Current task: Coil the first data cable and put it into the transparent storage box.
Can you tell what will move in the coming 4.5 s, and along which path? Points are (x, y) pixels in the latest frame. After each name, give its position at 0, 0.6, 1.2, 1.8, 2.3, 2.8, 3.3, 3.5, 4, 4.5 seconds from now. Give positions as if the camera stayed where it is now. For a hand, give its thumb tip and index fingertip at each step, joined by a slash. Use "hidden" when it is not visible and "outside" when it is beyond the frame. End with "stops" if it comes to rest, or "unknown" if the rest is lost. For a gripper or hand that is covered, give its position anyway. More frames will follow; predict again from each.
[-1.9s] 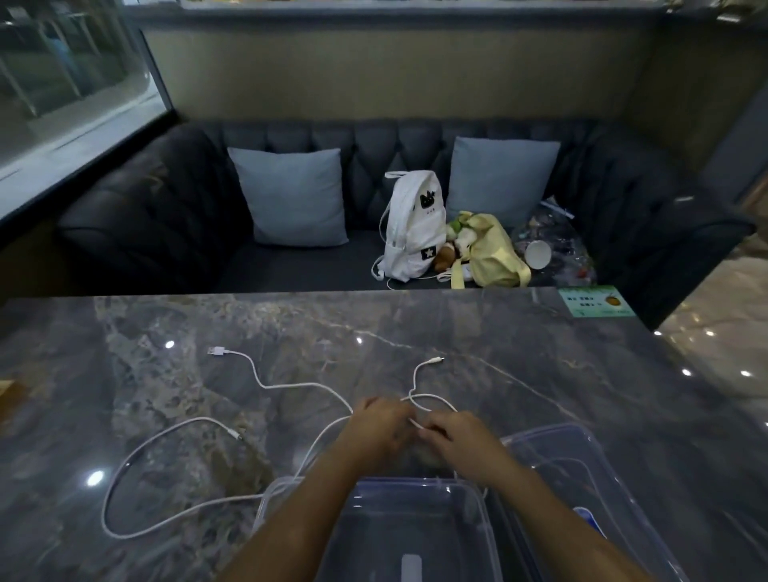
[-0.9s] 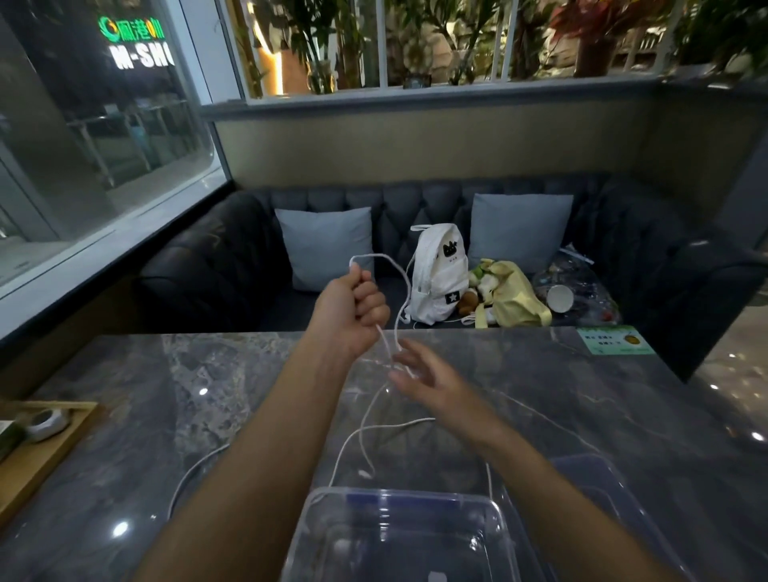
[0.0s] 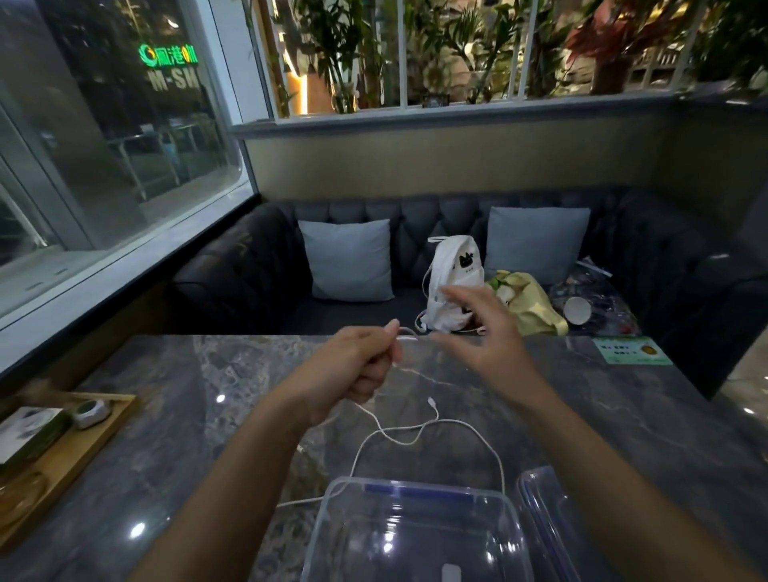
white USB data cable: (410, 337) (437, 285) (430, 309) (417, 382) (372, 377) (415, 396) (424, 383) (420, 390) (416, 352) (360, 320)
left hand: (403, 318)/(398, 354) (365, 343)/(359, 375) (277, 311)/(267, 335) (261, 300)/(269, 313) (358, 326)/(377, 347) (401, 360)/(408, 388) (388, 340)/(392, 371) (402, 344)/(404, 377) (372, 314)/(375, 347) (304, 292)/(294, 322)
right hand: (427, 331)/(436, 288) (450, 273)/(460, 277) (468, 317)/(480, 316) (466, 383)/(455, 386) (384, 392)/(401, 398) (401, 369)/(390, 353) (404, 341)/(407, 352) (402, 359)/(414, 370) (436, 335)/(429, 319) (480, 340)/(442, 320)

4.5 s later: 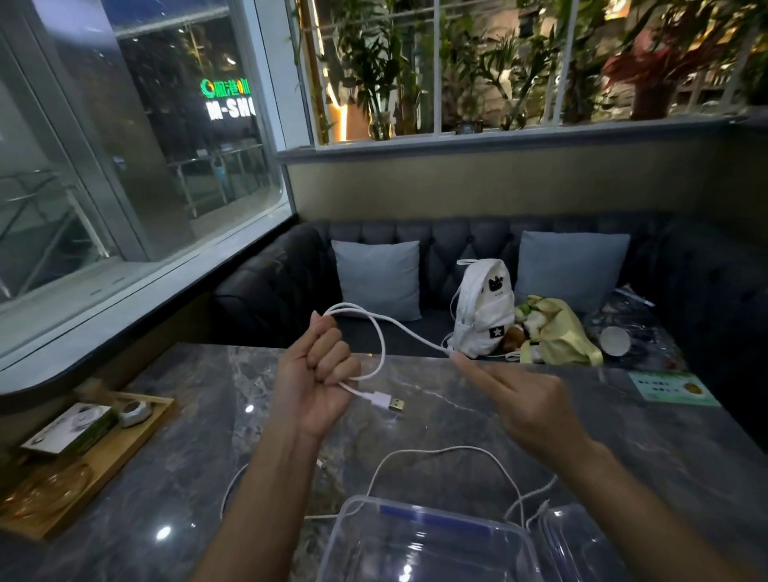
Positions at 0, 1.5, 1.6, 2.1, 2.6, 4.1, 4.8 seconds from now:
white USB data cable: (379, 341) (430, 414) (431, 418) (443, 398) (445, 401) (390, 426) (421, 451)
left hand: (328, 312)/(318, 340) (427, 385)/(429, 423) (426, 387)/(426, 426) (416, 370)/(399, 397) (403, 372)/(387, 408) (392, 375)/(407, 397) (411, 396)/(381, 426)
right hand: (497, 366)/(459, 345) (440, 395)/(445, 389) (444, 388)/(448, 385) (424, 419)/(414, 383) (436, 432)/(452, 446) (415, 447)/(410, 434) (422, 417)/(423, 441)

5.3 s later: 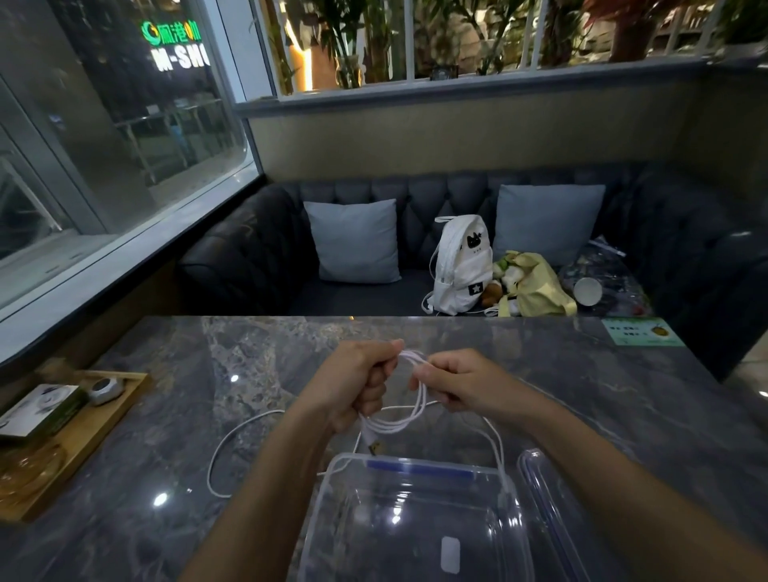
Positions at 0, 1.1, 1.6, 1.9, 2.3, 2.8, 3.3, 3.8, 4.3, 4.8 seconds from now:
white USB data cable: (400, 396) (396, 368) (407, 361) (421, 368) (435, 370) (424, 411) (414, 395) (414, 389) (428, 390) (417, 377)
left hand: (399, 340)/(384, 367) (370, 329)/(368, 348) (373, 332)/(380, 362) (377, 338)/(390, 346) (389, 395)/(394, 384) (431, 355)/(427, 387) (400, 336)/(392, 377) (396, 341)/(401, 370) (416, 347)/(411, 365) (397, 339)/(383, 354)
right hand: (409, 369)/(410, 393) (440, 402)/(445, 397) (425, 325)/(410, 352) (430, 332)/(434, 357) (447, 334)/(453, 355) (423, 363)/(424, 384) (447, 395)/(457, 412) (417, 385)/(427, 382) (430, 393)/(414, 362) (438, 370)/(446, 378)

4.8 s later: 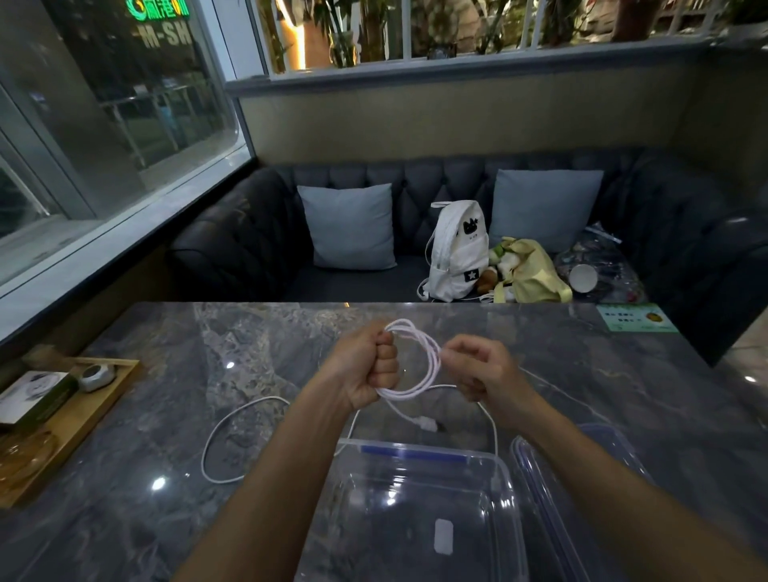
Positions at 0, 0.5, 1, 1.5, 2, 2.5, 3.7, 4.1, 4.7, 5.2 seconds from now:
white USB data cable: (412, 362) (403, 375) (422, 374) (427, 378) (431, 377) (408, 387) (412, 415) (410, 401) (423, 392) (429, 396)
left hand: (391, 324)/(377, 339) (386, 320)/(381, 350) (410, 309)/(419, 351) (384, 396)/(387, 403) (424, 386)/(406, 381) (389, 379)/(385, 370) (368, 376)/(420, 425) (372, 376)/(388, 384) (395, 365)/(415, 378) (408, 367)/(417, 379)
right hand: (433, 356)/(441, 364) (440, 371)/(438, 376) (430, 355)/(434, 374) (441, 357)/(447, 380) (441, 358)/(446, 378) (421, 373)/(420, 390) (430, 413)/(430, 425) (439, 400)/(435, 403) (437, 388)/(439, 388) (444, 399)/(438, 392)

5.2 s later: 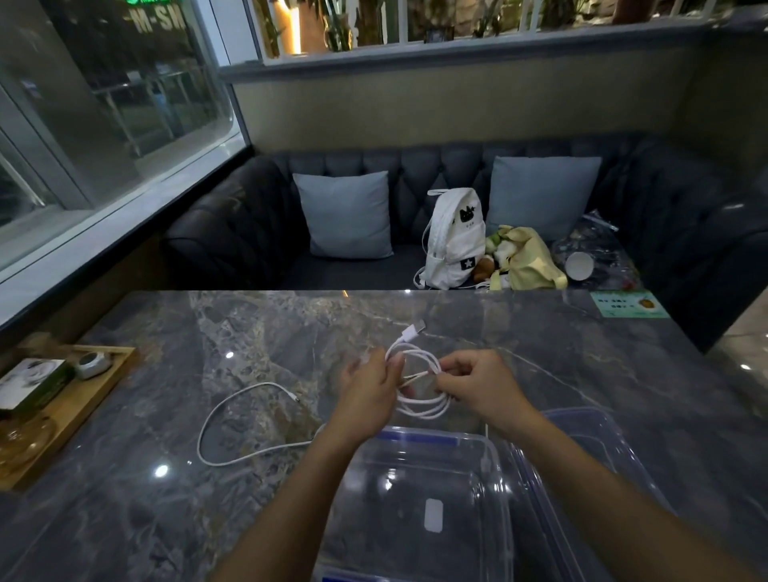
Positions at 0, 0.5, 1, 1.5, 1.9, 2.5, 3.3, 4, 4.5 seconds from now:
white USB data cable: (418, 379) (410, 378) (418, 382) (420, 384) (426, 374) (424, 395) (403, 398) (392, 397) (399, 410)
left hand: (397, 350)/(407, 362) (397, 348)/(412, 356) (405, 347)/(426, 364) (408, 349)/(424, 365) (408, 346)/(422, 378) (401, 360)/(397, 377) (378, 360)/(375, 376) (375, 362)/(391, 390) (404, 422)/(414, 401)
right hand: (433, 382)/(427, 375) (418, 370)/(415, 362) (430, 363)/(430, 365) (428, 358)/(430, 354) (434, 338)/(435, 345) (416, 368)/(410, 362) (412, 365)/(407, 376) (397, 366)/(394, 367) (408, 378)/(403, 373)

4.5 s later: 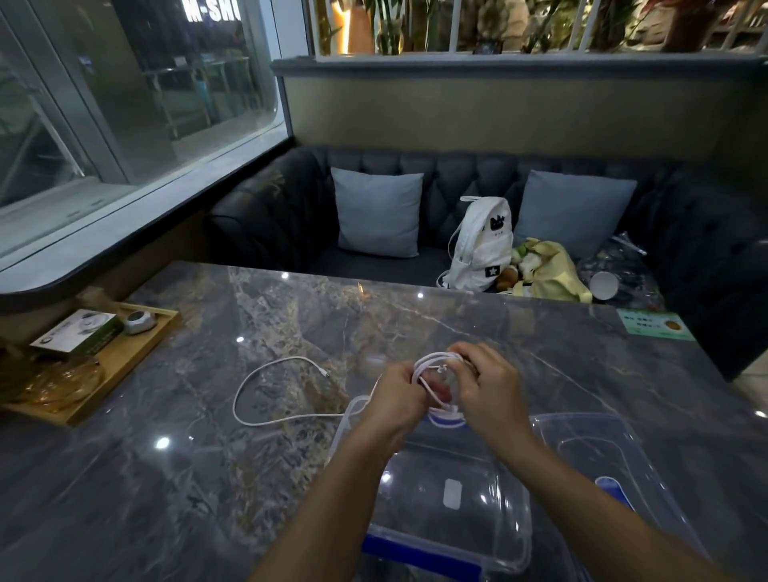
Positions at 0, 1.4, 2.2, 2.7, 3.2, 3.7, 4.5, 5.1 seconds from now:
white USB data cable: (439, 384) (455, 397) (453, 407) (455, 418) (457, 406) (462, 410) (457, 403) (451, 398)
left hand: (443, 396)/(454, 378) (451, 378)/(455, 380) (434, 380)/(453, 354) (444, 395)/(449, 375) (439, 391)/(453, 402) (464, 381)/(469, 395) (444, 367)/(444, 376) (432, 366)/(440, 369)
right hand: (452, 355)/(446, 351) (468, 366)/(461, 365) (461, 386)/(455, 382) (461, 399)/(459, 392) (460, 386)/(456, 376) (457, 396)/(467, 376) (451, 389)/(455, 376) (457, 369)/(465, 363)

